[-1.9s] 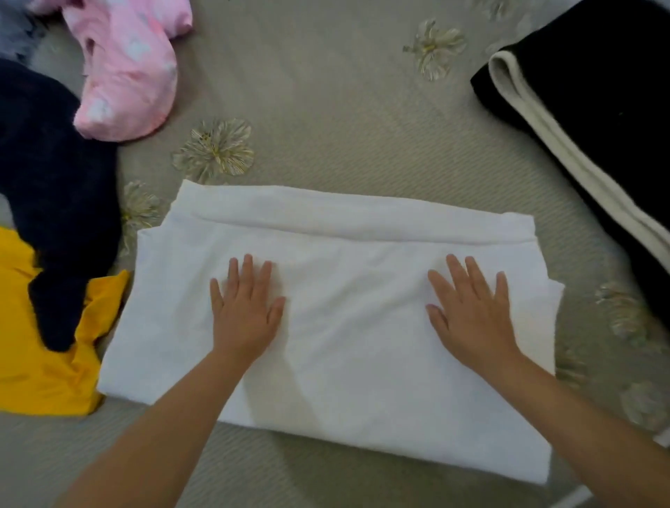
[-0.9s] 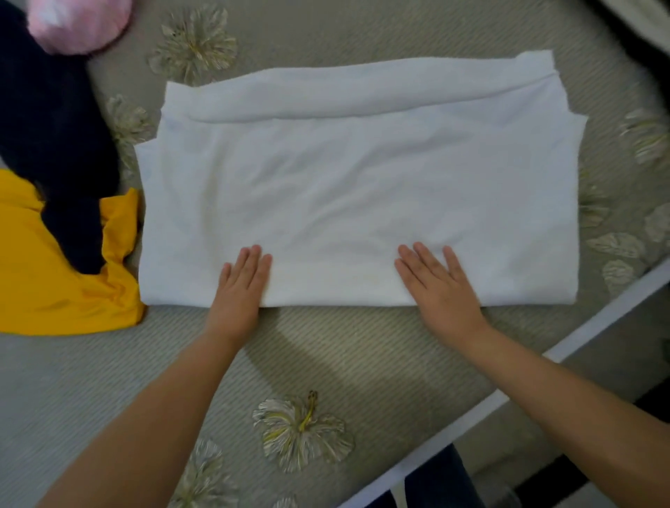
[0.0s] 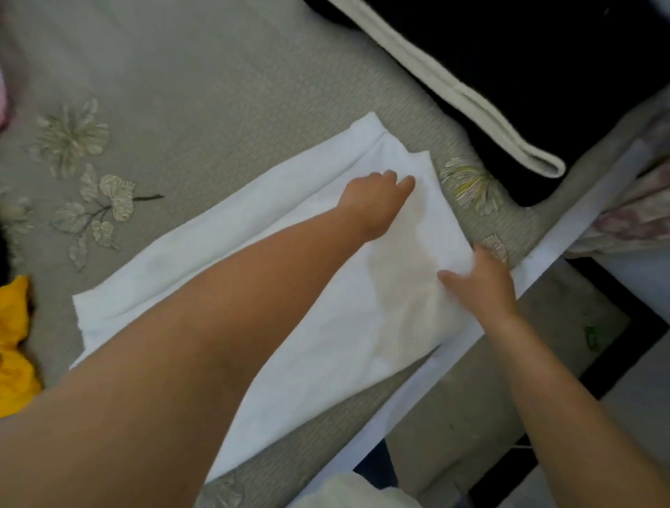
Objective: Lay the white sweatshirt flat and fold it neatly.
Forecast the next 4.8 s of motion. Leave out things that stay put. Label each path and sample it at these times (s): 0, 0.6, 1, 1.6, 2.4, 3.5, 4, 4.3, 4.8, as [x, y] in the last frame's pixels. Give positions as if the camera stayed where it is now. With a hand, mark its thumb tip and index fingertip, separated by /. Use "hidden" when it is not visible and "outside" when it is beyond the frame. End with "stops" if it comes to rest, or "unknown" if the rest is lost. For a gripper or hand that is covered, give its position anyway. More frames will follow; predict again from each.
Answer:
white sweatshirt: [314, 304] [247, 384] outside outside [1, 468] hidden hidden hidden outside
left hand: [378, 201]/[405, 171] [318, 178]/[325, 181] [68, 318]/[85, 318] [50, 404]/[68, 376] [110, 407]/[118, 373] [187, 372]/[219, 349] unknown
right hand: [437, 270]/[463, 254] [384, 332]/[382, 324] [163, 441]/[155, 431] [115, 484]/[142, 436] [150, 470]/[161, 437] [549, 453]/[510, 386] unknown

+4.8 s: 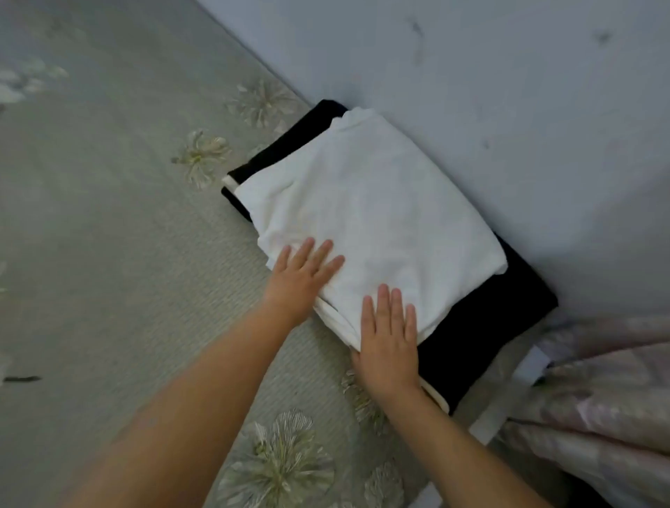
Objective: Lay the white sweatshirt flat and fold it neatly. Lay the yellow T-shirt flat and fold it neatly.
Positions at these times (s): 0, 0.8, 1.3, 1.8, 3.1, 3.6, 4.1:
white sweatshirt: [372, 220] [386, 219] stops
left hand: [304, 287]/[340, 247] outside outside outside outside outside outside
right hand: [351, 384]/[370, 325] outside/[57, 446] outside outside [193, 430]/[205, 426] outside outside

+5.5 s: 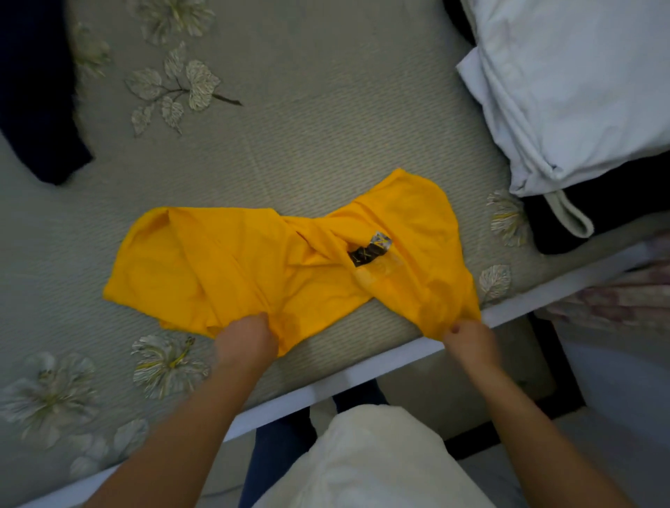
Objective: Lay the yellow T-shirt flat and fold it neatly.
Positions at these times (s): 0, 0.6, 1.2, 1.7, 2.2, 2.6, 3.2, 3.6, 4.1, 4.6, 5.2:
yellow T-shirt: [304, 267] [316, 228] [360, 250] [339, 243] [351, 255] [380, 198] hidden hidden hidden hidden hidden
left hand: [263, 325]/[259, 341] [260, 187]/[268, 174] [293, 285]/[300, 277] [328, 299]/[329, 300] [317, 163]/[318, 146] [315, 46]/[321, 58] unknown
right hand: [444, 329]/[451, 345] [489, 185]/[482, 195] [516, 229]/[520, 240] [503, 268]/[501, 269] [455, 228]/[457, 225] [516, 109]/[517, 110] unknown

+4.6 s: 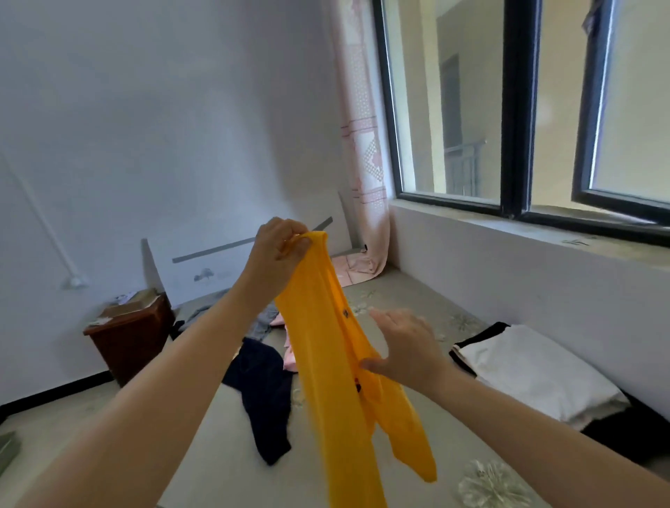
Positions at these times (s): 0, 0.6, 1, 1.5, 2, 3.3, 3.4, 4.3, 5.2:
yellow T-shirt: [340, 382] [362, 363] [367, 320] [374, 321] [378, 373] [396, 425] [395, 432] [387, 448] [375, 438]
left hand: [303, 236]/[308, 236] [265, 245]/[263, 238] [266, 202]/[259, 199] [273, 229]/[266, 231] [245, 267]/[245, 259] [344, 372]/[341, 368] [348, 380]/[343, 369] [307, 418]/[309, 423] [299, 427]/[295, 430]
right hand: [358, 356]/[368, 309] [438, 264]/[435, 278] [443, 202]/[446, 215] [456, 188]/[455, 190] [487, 216]/[489, 220] [421, 360]/[424, 356] [417, 369]/[421, 360] [348, 413]/[349, 396] [347, 410]/[350, 398]

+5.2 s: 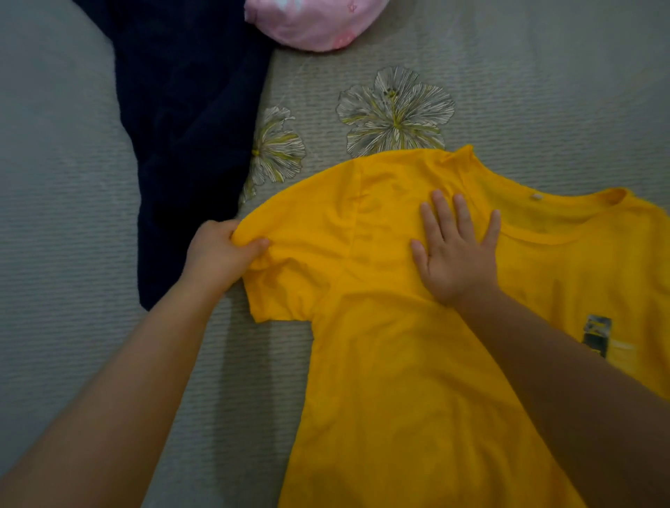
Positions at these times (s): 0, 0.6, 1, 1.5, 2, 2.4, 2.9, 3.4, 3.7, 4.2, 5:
yellow T-shirt: [461, 377] [446, 371] [444, 363] [480, 395] [467, 389] [452, 378] [471, 399] [471, 417] [453, 413] [548, 444] [555, 434]
left hand: [269, 236]/[258, 244] [264, 259]/[255, 252] [359, 286]/[347, 224] [341, 359]/[339, 338] [330, 305]/[324, 305] [338, 318]/[317, 321] [327, 331]/[329, 304] [435, 373]/[418, 336] [539, 380]/[517, 328] [574, 392]/[539, 335] outside/[640, 247]
right hand: [407, 239]/[422, 199] [348, 177]/[326, 152] [388, 176]/[373, 159] [426, 258]/[433, 238] [361, 165]/[388, 139] [350, 153]/[349, 121] [417, 309]/[420, 273] outside outside outside outside

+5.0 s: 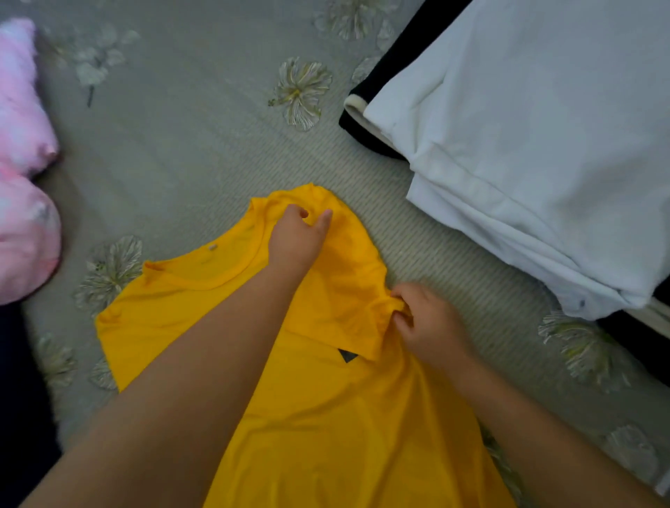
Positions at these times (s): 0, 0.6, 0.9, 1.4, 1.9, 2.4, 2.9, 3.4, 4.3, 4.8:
yellow T-shirt: [314, 408] [332, 399] [313, 408] [306, 417] [315, 415] [311, 431] [293, 439] [313, 460] [287, 472] outside
left hand: [326, 210]/[306, 215] [332, 169]/[325, 157] [314, 248]/[288, 232] [315, 285]/[297, 263] [369, 335]/[362, 336] [366, 377]/[360, 350] outside outside outside outside
right hand: [391, 304]/[388, 296] [421, 300]/[414, 296] [420, 296]/[415, 297] [416, 300]/[417, 287] [423, 298]/[418, 282] [420, 300]/[423, 274] outside outside/[591, 507] [511, 487]/[494, 459] outside

